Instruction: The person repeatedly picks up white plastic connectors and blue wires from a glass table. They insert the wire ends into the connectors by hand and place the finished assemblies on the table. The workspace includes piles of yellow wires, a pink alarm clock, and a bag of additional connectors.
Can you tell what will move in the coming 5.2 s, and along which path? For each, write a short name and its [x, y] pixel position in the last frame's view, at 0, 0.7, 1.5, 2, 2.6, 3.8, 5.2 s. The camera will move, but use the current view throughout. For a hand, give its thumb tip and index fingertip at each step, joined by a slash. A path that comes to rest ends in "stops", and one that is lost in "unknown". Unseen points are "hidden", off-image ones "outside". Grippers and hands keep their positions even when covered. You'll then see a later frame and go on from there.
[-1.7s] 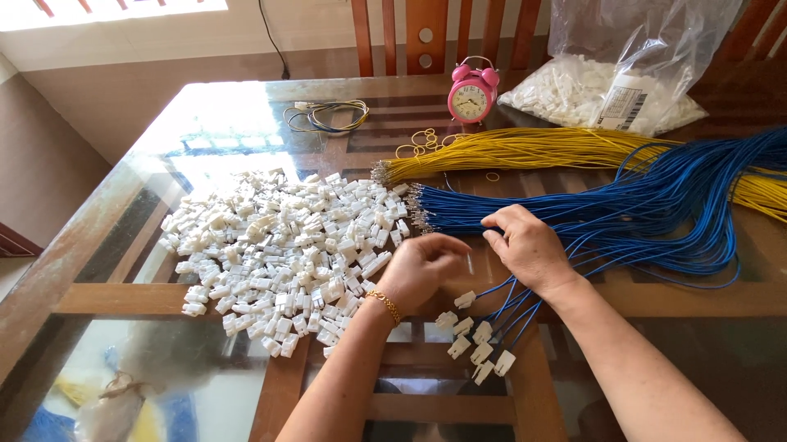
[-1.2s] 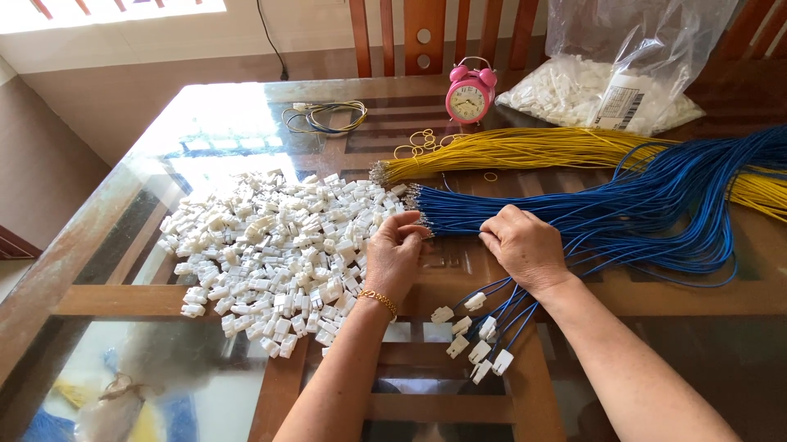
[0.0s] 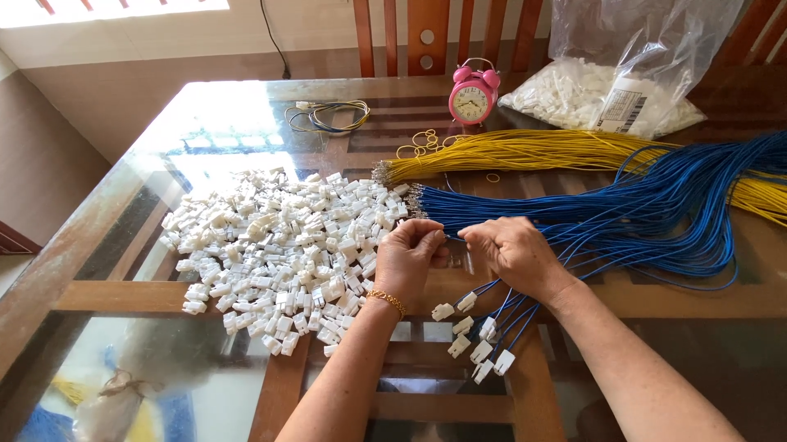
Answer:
blue wire: [456, 238] [473, 226] [476, 225] [485, 223] [495, 217] [498, 217] [468, 234]
left hand: [438, 233]/[441, 227] [437, 236]/[436, 220] [427, 233]/[429, 215] [388, 260]/[387, 254] [435, 229]/[432, 210] [429, 230]/[431, 216] [443, 234]/[442, 219]
right hand: [469, 233]/[462, 242] [470, 236]/[471, 236] [472, 235]/[472, 234] [473, 235]/[472, 236] [479, 229]/[478, 231] [479, 232]/[480, 230] [469, 237]/[470, 231]

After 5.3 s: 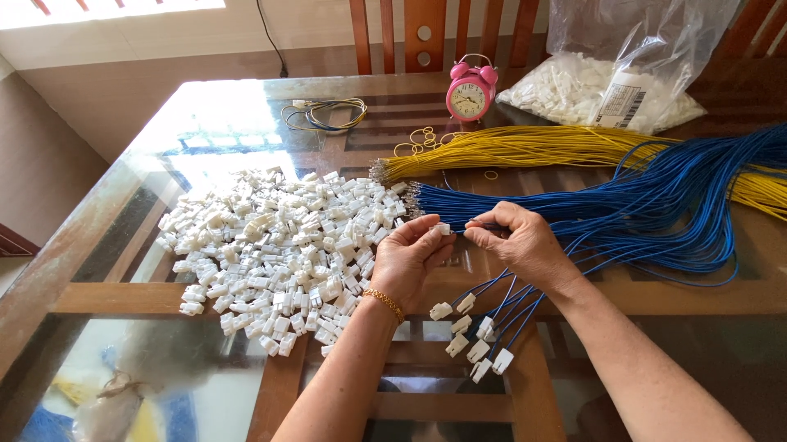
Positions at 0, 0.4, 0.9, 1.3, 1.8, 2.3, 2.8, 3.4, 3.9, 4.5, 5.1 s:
white plastic connector: [444, 228] [445, 229] [449, 230] [480, 292] [480, 315] stops
white plastic connector: hidden hidden hidden hidden hidden hidden [412, 253] [426, 231] [436, 233] [434, 229] [431, 225]
blue wire: [464, 231] [463, 231] [462, 233] [507, 278] [508, 291] stops
blue wire: hidden hidden hidden [519, 193] [466, 220] [464, 223] [464, 222] [464, 222] [464, 226] [460, 232] [466, 224]
left hand: [440, 231]/[439, 215] [444, 232]/[442, 217] [447, 234]/[446, 218] [480, 302]/[492, 284] [394, 239]/[396, 223] [410, 253]/[397, 239] [417, 256]/[409, 246] [434, 245]/[434, 224] [442, 240]/[441, 220] [440, 232]/[442, 223] [427, 230]/[428, 215]
right hand: [467, 232]/[469, 227] [467, 232]/[468, 231] [466, 235]/[465, 236] [504, 200]/[489, 206] [471, 231]/[470, 237] [469, 231]/[468, 237] [468, 230]/[466, 226] [471, 224]/[466, 225] [472, 228]/[468, 235] [478, 223]/[471, 238] [479, 218]/[477, 221]

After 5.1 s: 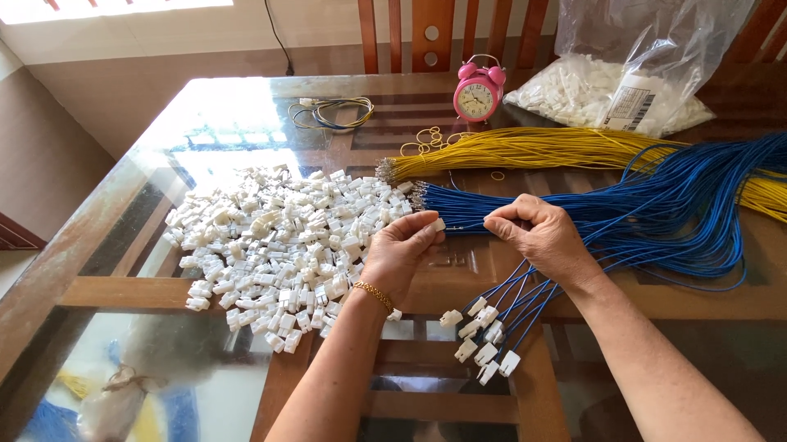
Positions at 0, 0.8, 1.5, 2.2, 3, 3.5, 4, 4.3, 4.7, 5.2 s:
white plastic connector: [438, 225] [440, 228] [439, 230] [443, 230] [446, 231] [447, 229] [449, 232] [449, 230] [453, 229] [463, 251]
blue wire: [473, 225] [473, 223] [470, 229] [466, 233] [464, 232] [464, 231] [465, 231] [466, 231] [467, 231] [503, 256]
left hand: [434, 230]/[434, 215] [437, 231]/[438, 217] [436, 233]/[441, 217] [439, 234]/[442, 216] [445, 234]/[446, 218] [447, 233]/[447, 218] [451, 237]/[450, 221] [449, 236]/[449, 218] [450, 235]/[450, 218] [459, 257]/[466, 242]
right hand: [487, 219]/[484, 222] [483, 224]/[485, 218] [480, 228]/[477, 230] [477, 234]/[473, 233] [472, 234]/[470, 234] [473, 233]/[471, 234] [477, 231]/[471, 230] [476, 231]/[470, 230] [473, 234]/[467, 232] [497, 211]/[486, 214]

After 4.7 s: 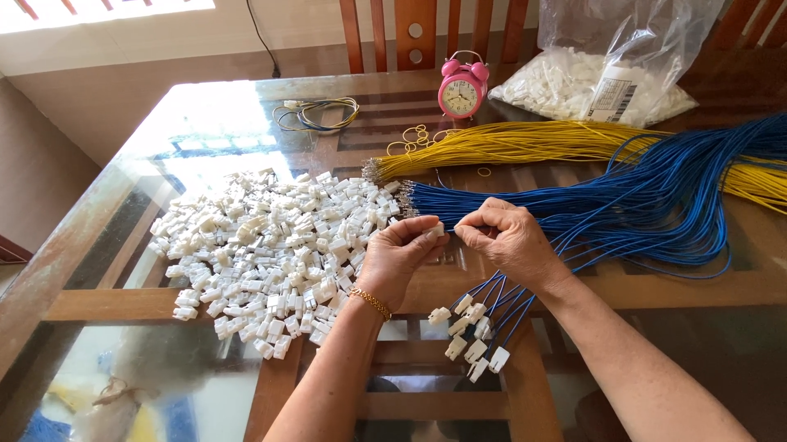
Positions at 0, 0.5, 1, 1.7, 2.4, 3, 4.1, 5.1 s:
white plastic connector: [437, 228] [444, 251] [457, 321] [444, 315] stops
white plastic connector: hidden hidden hidden hidden [417, 228] [430, 217] [427, 220] [434, 226]
blue wire: [451, 230] [487, 253] [488, 295] [483, 287] stops
blue wire: hidden hidden hidden [450, 249] [464, 207] [455, 219] [462, 217] [462, 221]
left hand: [437, 234]/[436, 217] [446, 255]/[453, 239] [470, 322]/[475, 308] [384, 292]/[398, 271] [423, 237]/[418, 223] [432, 216]/[433, 212] [434, 227]/[432, 207] [428, 230]/[434, 218]
right hand: [459, 232]/[454, 230] [482, 208]/[471, 211] [468, 239]/[467, 232] [458, 244]/[464, 241] [472, 220]/[476, 218] [465, 221]/[462, 224] [467, 220]/[470, 217] [467, 223]/[469, 224]

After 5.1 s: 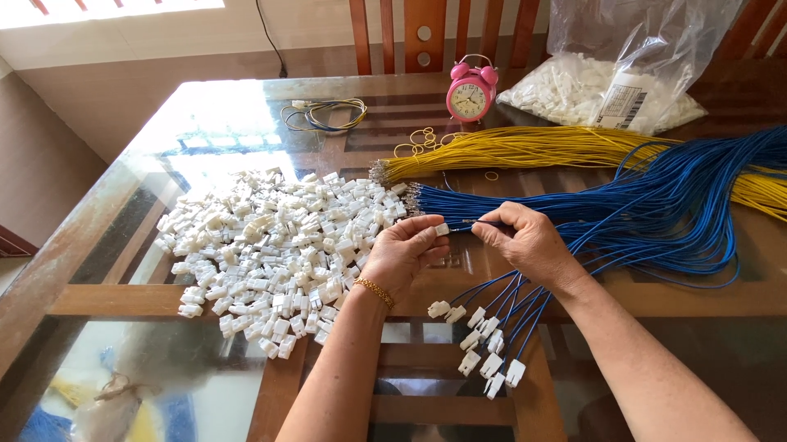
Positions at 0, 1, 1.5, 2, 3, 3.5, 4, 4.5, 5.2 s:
white plastic connector: [440, 228] [449, 231] [454, 270] [461, 315] stops
white plastic connector: hidden hidden hidden hidden [430, 221] [430, 226] [435, 229] [440, 232] [444, 232]
blue wire: [469, 225] [463, 231] [500, 280] [489, 283] stops
blue wire: hidden hidden [520, 191] [470, 221] [469, 217] [467, 228] [466, 232] stops
left hand: [434, 233]/[440, 221] [448, 232]/[449, 217] [472, 288]/[483, 279] [402, 233]/[410, 212] [432, 222]/[435, 211] [431, 227]/[435, 215] [434, 231]/[438, 217] [441, 234]/[442, 222] [444, 235]/[445, 222]
right hand: [474, 227]/[476, 228] [470, 232]/[467, 231] [503, 203]/[491, 211] [470, 235]/[476, 237] [478, 231]/[471, 224] [478, 227]/[476, 231] [480, 230]/[478, 236] [476, 237]/[474, 241] [476, 230]/[470, 235]

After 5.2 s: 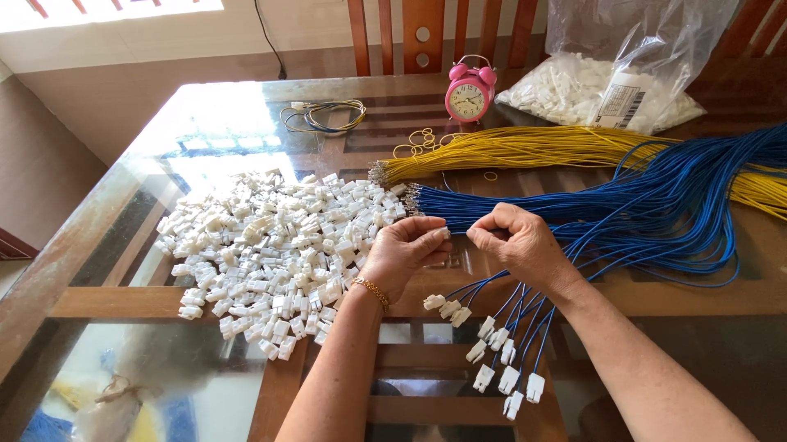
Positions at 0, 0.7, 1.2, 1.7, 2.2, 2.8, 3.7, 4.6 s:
white plastic connector: [443, 232] [449, 234] [448, 298] stops
blue wire: [460, 233] [462, 234] [489, 277] stops
blue wire: hidden hidden hidden hidden [487, 231] [487, 225] [480, 218] [481, 213]
left hand: [443, 235]/[444, 223] [448, 235]/[450, 224] [458, 282]/[464, 270] [434, 248]/[442, 241] [440, 240]/[446, 222] [422, 237]/[443, 214] [439, 224]/[420, 181] [433, 210]/[419, 199]
right hand: [474, 231]/[469, 235] [476, 225]/[470, 239] [490, 234]/[487, 222] [501, 234]/[505, 224] [500, 234]/[506, 232] [502, 228]/[500, 229] [493, 221]/[489, 218] [493, 217]/[489, 217]

